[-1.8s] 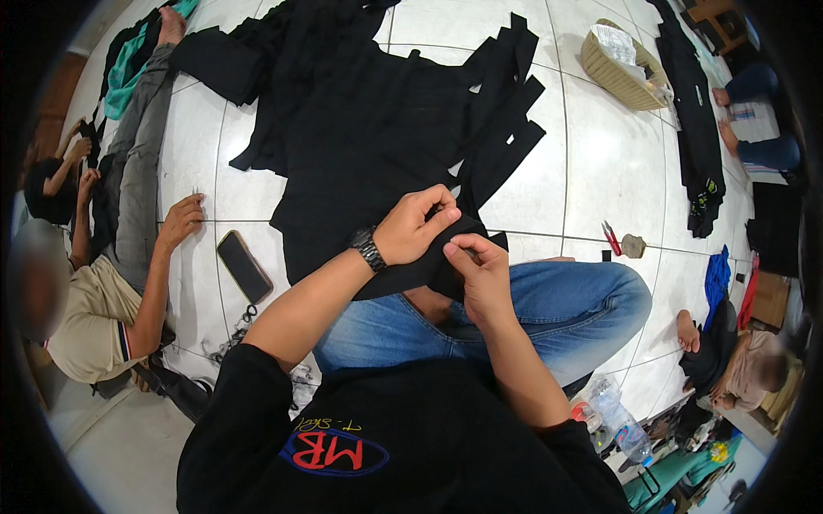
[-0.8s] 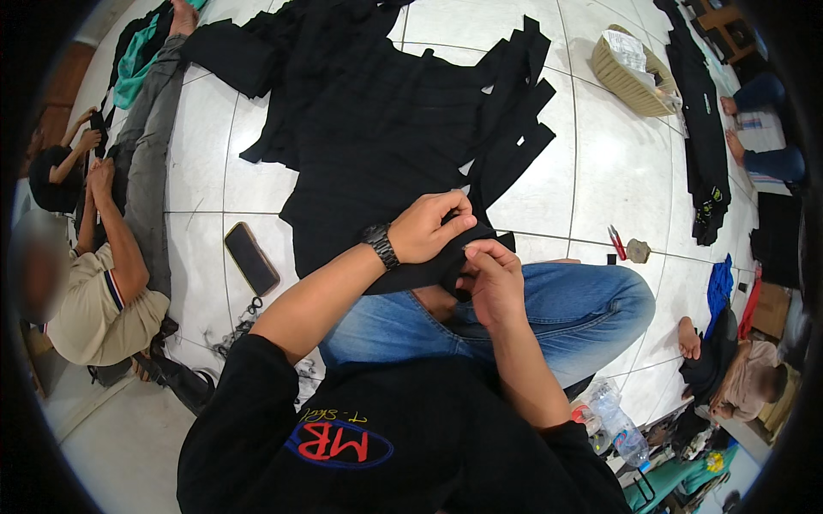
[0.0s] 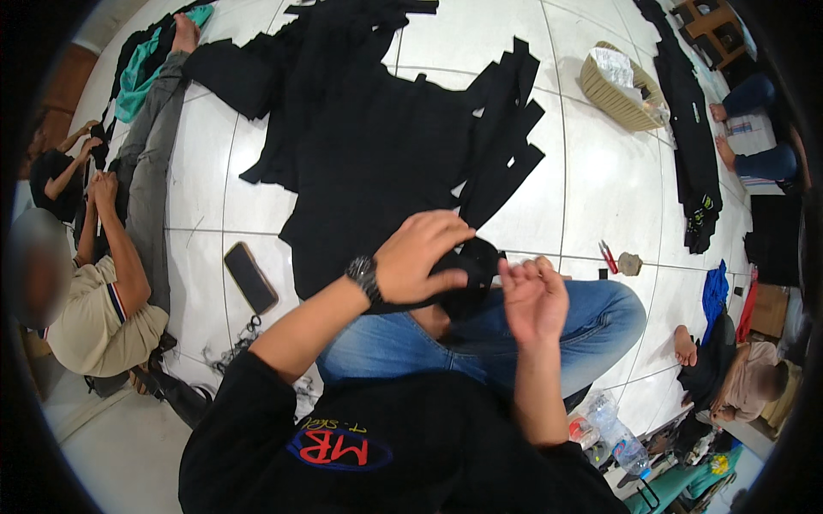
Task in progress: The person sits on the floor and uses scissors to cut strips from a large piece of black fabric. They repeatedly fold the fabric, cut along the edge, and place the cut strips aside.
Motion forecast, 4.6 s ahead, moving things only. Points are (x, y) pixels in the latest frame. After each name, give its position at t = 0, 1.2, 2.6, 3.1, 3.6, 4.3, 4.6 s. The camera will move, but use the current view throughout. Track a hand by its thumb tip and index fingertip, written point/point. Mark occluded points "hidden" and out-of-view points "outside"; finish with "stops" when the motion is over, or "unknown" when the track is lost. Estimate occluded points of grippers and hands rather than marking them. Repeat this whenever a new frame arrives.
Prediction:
large black fabric piece: (379, 180) (374, 178) (369, 203) stops
left hand: (460, 278)/(467, 238) (420, 287)/(422, 260) (445, 303)/(453, 280) (430, 289)/(431, 265) (419, 290)/(413, 266) (405, 291)/(404, 265) (418, 304)/(420, 277)
right hand: (542, 264)/(540, 264) (574, 268)/(584, 280) (572, 304)/(543, 336) (590, 284)/(605, 295) (567, 282)/(583, 282) (578, 285)/(593, 289) (544, 292)/(546, 304)

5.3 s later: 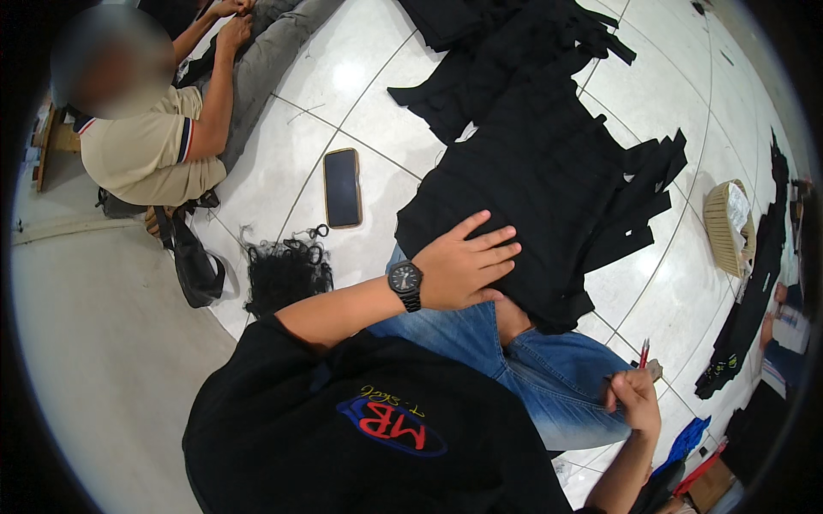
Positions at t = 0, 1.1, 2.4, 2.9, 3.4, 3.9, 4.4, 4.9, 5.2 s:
large black fabric piece: (519, 195) (518, 192) (523, 198) (522, 206) (522, 208) (533, 182) stops
black fabric strip: hidden hidden hidden hidden hidden (482, 300) (680, 96) (635, 216) hidden
thin black thread: hidden hidden hidden hidden hidden hidden (665, 336) (678, 324) (574, 258)
left hand: (498, 296)/(511, 266) (474, 273)/(489, 244) (439, 216)/(428, 214) (438, 213)/(413, 231) (434, 211)/(406, 232) (430, 295)/(391, 290) unknown
right hand: (613, 380)/(606, 402) (598, 316)/(607, 316) (605, 325)/(611, 324) (621, 358)/(631, 370) (648, 365)/(652, 376) (699, 445)/(686, 461) (684, 328)/(662, 341) (687, 339)/(675, 318) (626, 298)/(572, 228)

